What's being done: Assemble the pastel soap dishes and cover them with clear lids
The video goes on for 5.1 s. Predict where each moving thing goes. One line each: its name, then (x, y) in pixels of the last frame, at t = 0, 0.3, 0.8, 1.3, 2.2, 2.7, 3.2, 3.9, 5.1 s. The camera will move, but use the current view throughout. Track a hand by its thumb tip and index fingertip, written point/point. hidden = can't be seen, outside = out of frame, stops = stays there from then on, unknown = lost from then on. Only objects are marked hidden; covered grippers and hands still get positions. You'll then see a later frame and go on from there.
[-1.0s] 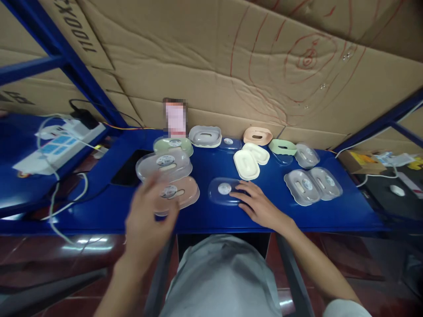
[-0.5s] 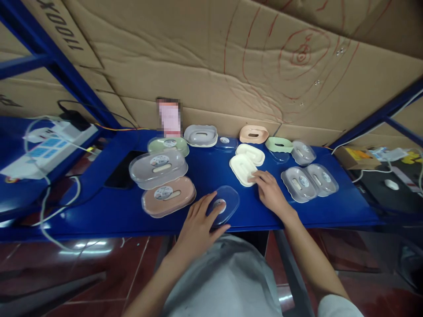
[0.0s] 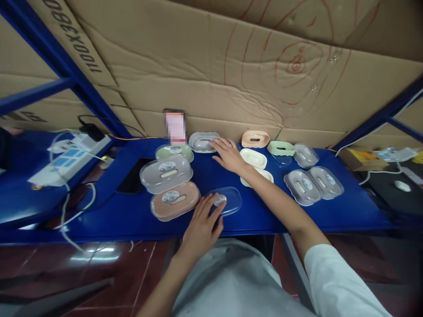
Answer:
clear lid with round sticker: (223, 202) (222, 200) (221, 193) (217, 181) (217, 181) (230, 204) (228, 205) (225, 176) (211, 158)
grey slotted soap dish: (204, 142) (213, 145) (261, 194) (264, 192) (234, 215) (229, 207) (226, 209) (224, 179) (211, 161)
cream soap dish tray: hidden (207, 157) (207, 157) (207, 157) (207, 157) (207, 157) (207, 157) (255, 183) (225, 183)
left hand: (219, 217)/(227, 201) (218, 217)/(227, 201) (229, 216)/(242, 200) (237, 206)/(240, 186) (226, 232)/(231, 219) (221, 224)/(215, 201) (223, 224)/(223, 204) (221, 195)/(221, 178) (223, 217)/(229, 203)
right hand: (215, 156)/(210, 147) (226, 142)/(225, 146) (282, 184)/(271, 186) (263, 208)/(256, 194) (235, 190)/(224, 180) (242, 217)/(235, 205) (235, 194)/(224, 188) (265, 203)/(256, 194) (252, 174)/(253, 162)

